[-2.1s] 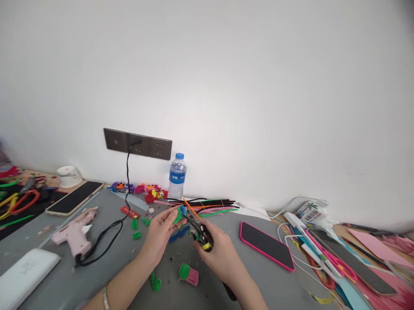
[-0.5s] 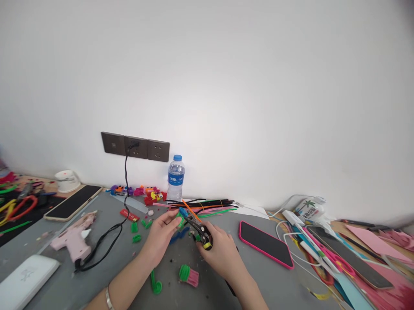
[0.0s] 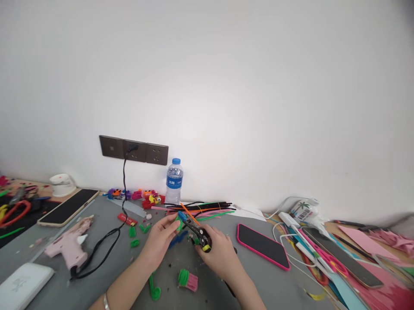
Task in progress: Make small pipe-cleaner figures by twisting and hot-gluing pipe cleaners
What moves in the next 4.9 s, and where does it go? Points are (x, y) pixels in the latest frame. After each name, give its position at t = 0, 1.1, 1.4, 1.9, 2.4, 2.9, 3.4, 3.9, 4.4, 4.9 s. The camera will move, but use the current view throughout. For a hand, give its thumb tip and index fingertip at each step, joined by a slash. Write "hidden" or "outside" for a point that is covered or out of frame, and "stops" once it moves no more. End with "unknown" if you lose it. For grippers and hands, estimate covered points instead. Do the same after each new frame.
black and yellow pliers: (203, 238) (205, 239) (205, 239) (205, 240) (204, 241) (204, 241) (204, 241) (204, 241) (205, 238) (220, 241)
right hand: (201, 247)/(198, 231) (201, 248)/(198, 231) (202, 249)/(199, 232) (201, 249)/(199, 232) (201, 251)/(198, 234) (202, 251)/(198, 234) (201, 251)/(198, 233) (201, 251)/(198, 233) (201, 246)/(199, 229) (209, 241)/(211, 232)

